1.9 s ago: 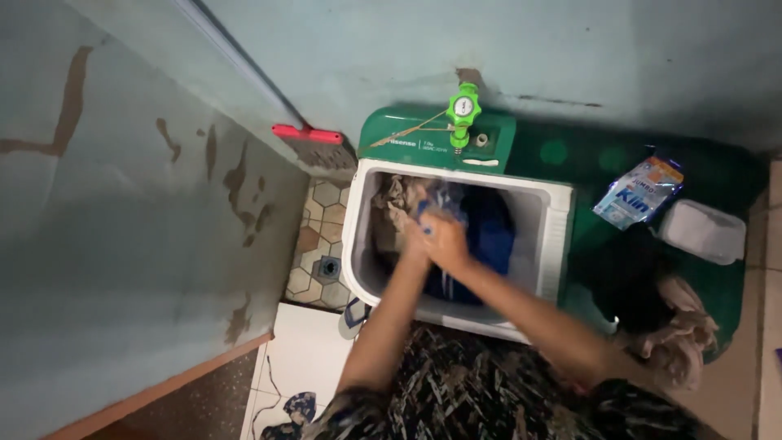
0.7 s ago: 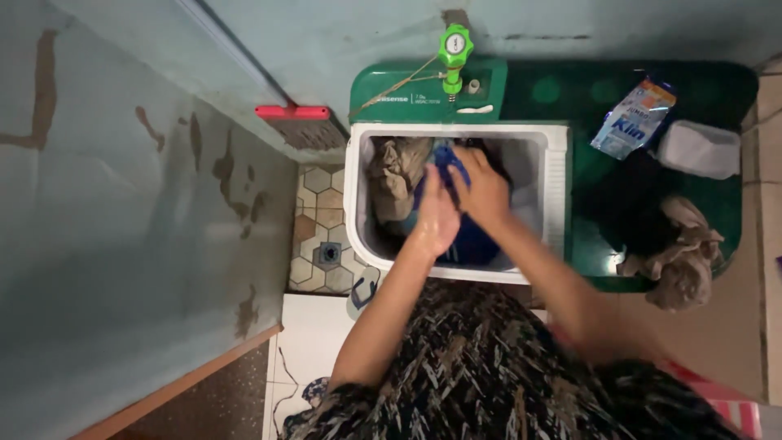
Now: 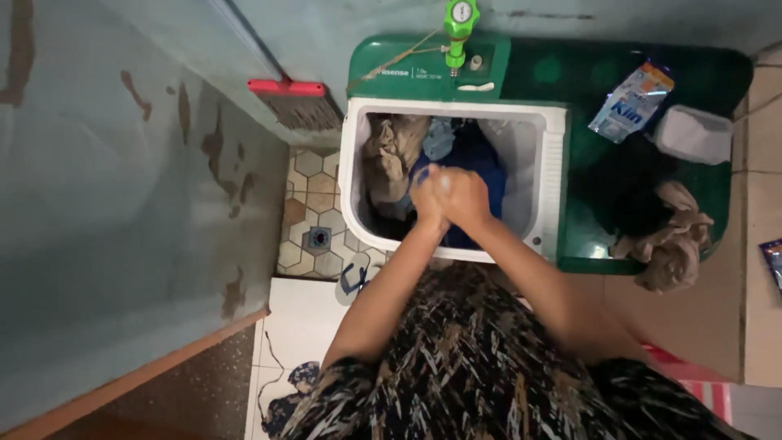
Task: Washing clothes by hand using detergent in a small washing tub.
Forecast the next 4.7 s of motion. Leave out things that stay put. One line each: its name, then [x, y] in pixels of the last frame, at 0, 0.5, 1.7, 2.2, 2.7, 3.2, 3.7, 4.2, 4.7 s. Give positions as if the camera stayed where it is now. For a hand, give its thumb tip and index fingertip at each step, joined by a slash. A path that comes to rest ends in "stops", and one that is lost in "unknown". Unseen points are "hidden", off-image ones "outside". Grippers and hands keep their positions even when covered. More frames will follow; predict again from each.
blue garment: [428, 181] [460, 176] [452, 194] [474, 189] [445, 137] [429, 101] [429, 122] [450, 183] [450, 183]
black garment: [626, 187] [626, 187] [626, 187] [626, 187] [626, 187] [626, 187] [626, 187] [626, 187] [617, 147]
left hand: [435, 166]/[439, 168] [438, 157]/[444, 156] [409, 195]/[394, 194] [423, 196]/[406, 179] [431, 129]/[428, 129] [434, 100]/[416, 93] [412, 106]/[416, 108] [399, 159]/[403, 158] [368, 181]/[378, 177]
right hand: [430, 175]/[440, 182] [473, 158]/[466, 150] [489, 174]/[481, 174] [508, 148]/[488, 152] [454, 91]/[456, 92] [448, 95]/[445, 98] [432, 131]/[435, 123] [497, 177]/[492, 165] [578, 178]/[604, 130]

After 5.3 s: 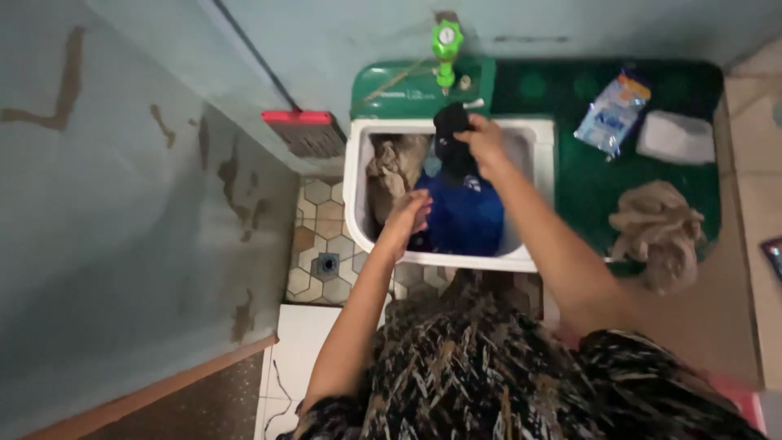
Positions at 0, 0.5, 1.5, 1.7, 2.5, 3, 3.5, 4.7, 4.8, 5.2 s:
black garment: [453, 141] [443, 133] [431, 151] [433, 151] [436, 133] [443, 136] [441, 133] [446, 142] [442, 145] [429, 145]
left hand: [419, 197]/[425, 193] [416, 183]/[420, 184] [427, 134]/[434, 141] [429, 130]/[426, 134] [440, 138]/[419, 113] [434, 137]/[428, 117] [437, 135]/[416, 118] [415, 138]/[431, 138] [406, 138]/[431, 140] [403, 133]/[436, 135]
right hand: [457, 135]/[458, 121] [458, 127]/[453, 118] [434, 126]/[444, 136] [440, 126]/[445, 135] [451, 123]/[438, 125] [446, 134]/[440, 133] [448, 126]/[449, 130] [440, 148]/[472, 136] [435, 152]/[476, 110] [429, 146]/[446, 122]

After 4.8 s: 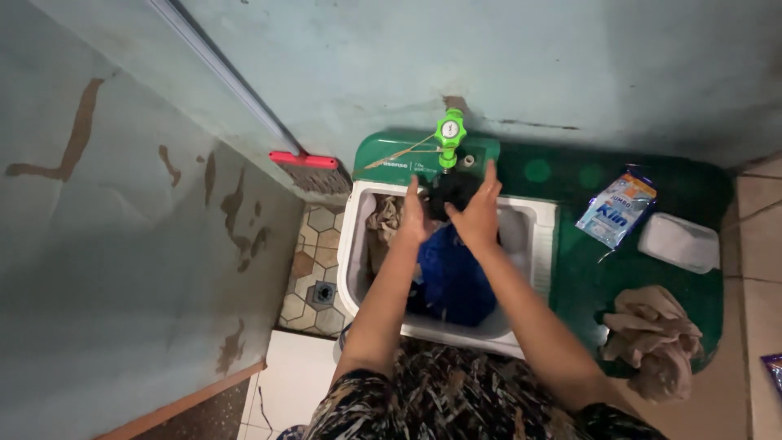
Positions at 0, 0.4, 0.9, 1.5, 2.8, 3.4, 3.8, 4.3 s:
black garment: [452, 192] [439, 189] [419, 211] [300, 187] [409, 248] [433, 237] [438, 237] [460, 218]
left hand: [417, 178]/[441, 182] [414, 173]/[447, 178] [402, 192]/[422, 192] [283, 200]/[296, 184] [364, 234]/[380, 228] [411, 219]/[423, 221] [430, 228]/[423, 216] [451, 206]/[453, 203]
right hand: [445, 201]/[490, 164] [439, 190]/[459, 169] [408, 224]/[422, 205] [285, 180]/[290, 183] [464, 217]/[452, 202] [468, 218]/[461, 210] [462, 221]/[454, 204] [473, 186]/[470, 182]

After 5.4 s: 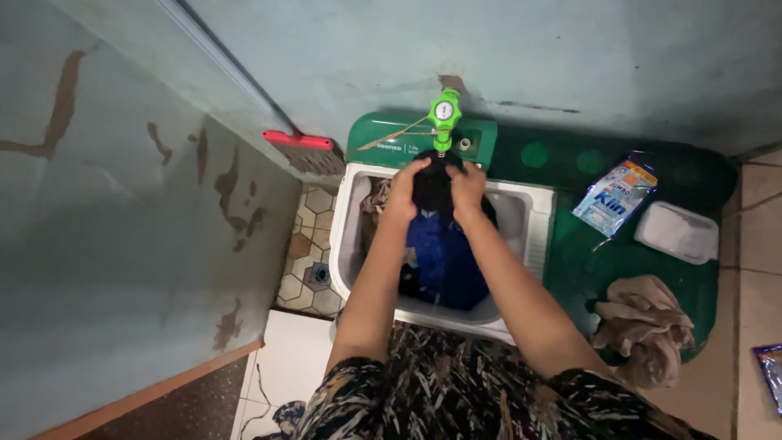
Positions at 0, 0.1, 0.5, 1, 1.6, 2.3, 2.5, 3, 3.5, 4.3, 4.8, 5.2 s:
black garment: [435, 183] [434, 182] [434, 177] [429, 192] [438, 180] [436, 204] [436, 219] [412, 227] [459, 195] [444, 197] [435, 198] [450, 206]
left hand: [425, 161]/[428, 162] [425, 164]/[429, 162] [424, 170]/[414, 168] [420, 170]/[430, 170] [406, 169]/[407, 168] [421, 173]/[432, 184] [419, 191]/[425, 188] [388, 202]/[392, 184] [443, 183]/[440, 179] [411, 178]/[421, 176] [423, 185]/[425, 183] [435, 198]/[433, 190]
right hand: [447, 164]/[449, 162] [452, 162]/[452, 161] [451, 166]/[446, 164] [452, 173]/[450, 165] [507, 154]/[505, 164] [433, 180]/[452, 171] [451, 188]/[455, 180] [426, 212]/[423, 206] [449, 199]/[460, 193] [467, 168]/[460, 174] [445, 206]/[447, 194] [465, 186]/[464, 190]

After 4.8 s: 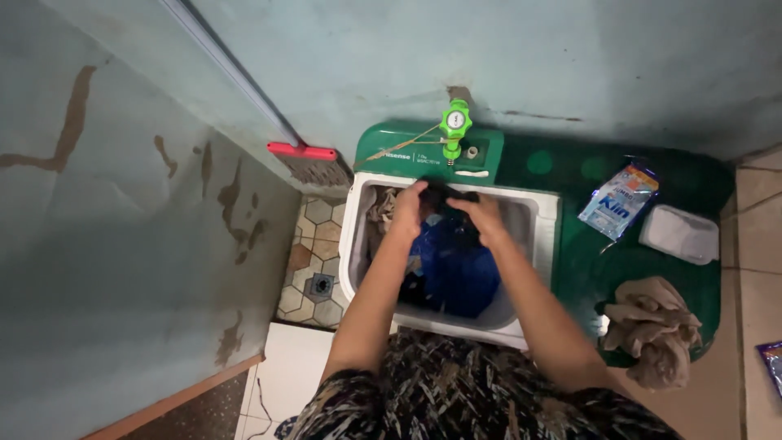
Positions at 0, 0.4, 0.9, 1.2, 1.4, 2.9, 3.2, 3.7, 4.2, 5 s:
black garment: [441, 197] [456, 203] [451, 213] [452, 208] [437, 192] [485, 231] [473, 250] [488, 258] [473, 255] [411, 262]
left hand: [429, 184]/[431, 182] [442, 196]/[439, 189] [438, 196]/[439, 190] [431, 190]/[430, 181] [418, 173]/[428, 171] [414, 251]/[399, 233] [452, 234]/[454, 229] [464, 262]/[459, 245] [448, 243]/[443, 223] [420, 244]/[399, 234]
right hand: [452, 203]/[453, 192] [471, 184]/[470, 188] [463, 192]/[458, 195] [466, 177]/[462, 186] [456, 182]/[456, 180] [514, 202]/[504, 193] [490, 254]/[486, 222] [520, 254]/[530, 237] [519, 249]/[526, 233] [596, 211]/[636, 208]

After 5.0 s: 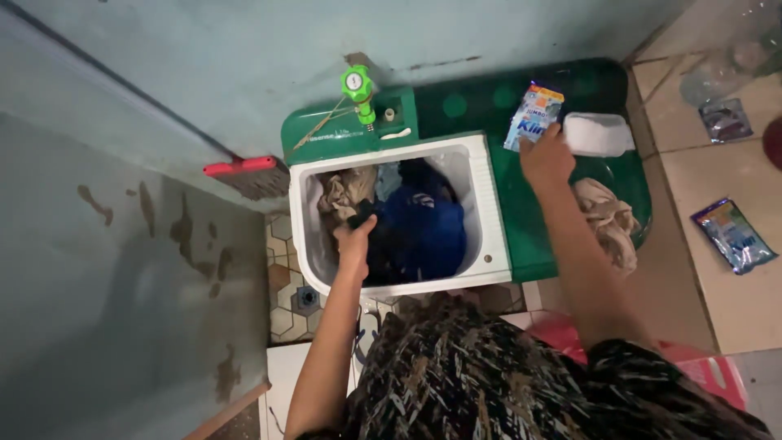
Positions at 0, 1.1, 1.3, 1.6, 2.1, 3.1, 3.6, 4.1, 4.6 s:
black garment: [373, 235] [411, 197] [409, 195] [411, 198] [417, 196] [401, 201] [381, 177] [383, 211] [359, 205]
blue Klin detergent packet: [534, 117] [432, 230] [430, 238] [429, 236] [429, 239] [523, 139] stops
left hand: [374, 215]/[356, 213] [427, 223]/[421, 222] [426, 229]/[419, 228] [428, 229]/[424, 225] [431, 229]/[429, 224] [375, 191]/[362, 165] [339, 195]/[382, 171] [334, 200]/[371, 181] [350, 219]/[357, 201]
right hand: [522, 140]/[555, 126] [444, 222]/[457, 224] [443, 228]/[464, 221] [440, 224]/[430, 204] [439, 220]/[434, 208] [504, 115]/[500, 110] [378, 208]/[364, 176] [364, 201]/[363, 187] [348, 233]/[346, 216]

